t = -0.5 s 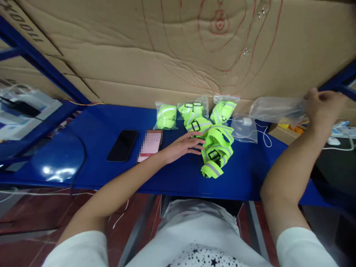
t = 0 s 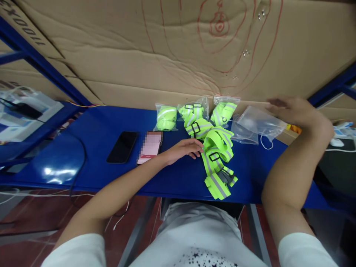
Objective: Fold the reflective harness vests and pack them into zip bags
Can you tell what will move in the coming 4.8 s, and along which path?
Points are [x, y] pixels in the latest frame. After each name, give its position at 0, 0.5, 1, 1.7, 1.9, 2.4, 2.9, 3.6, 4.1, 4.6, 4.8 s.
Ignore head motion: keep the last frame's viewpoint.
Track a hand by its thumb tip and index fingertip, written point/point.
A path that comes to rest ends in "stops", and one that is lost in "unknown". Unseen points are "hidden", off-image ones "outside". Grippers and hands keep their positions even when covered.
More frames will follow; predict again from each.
neon reflective harness vest: [218, 160] [221, 147] [236, 139] [223, 134] stops
clear zip bag: [166, 117] [168, 118] [173, 112] [191, 145] [189, 144] [189, 141] [206, 130] [265, 127] [245, 131] [231, 135] [231, 135]
neon reflective harness vest: [166, 119] [168, 118] [172, 115] [188, 140] [187, 139] [189, 139] [219, 128] [216, 157] stops
zip bag with folded neon vest: [224, 111] [224, 111] [224, 111] [224, 111] [224, 111] [224, 111] [224, 111] [224, 111] [224, 111] [241, 94] [255, 80]
left hand: [203, 149]/[204, 149] [173, 116]/[163, 106] [172, 125]/[162, 100] [200, 162]/[195, 161] [199, 163]/[194, 163] [176, 135]/[170, 141] [191, 148]/[190, 151] [198, 168]/[199, 169] [199, 166]/[199, 169] [196, 183]/[202, 183] [194, 178]/[197, 178]
right hand: [267, 105]/[272, 101] [202, 172]/[196, 159] [208, 154]/[204, 143] [201, 153]/[201, 152] [198, 157]/[198, 158] [210, 140]/[204, 146] [240, 120]/[245, 125] [291, 104]/[296, 103] [247, 120]/[250, 116] unknown

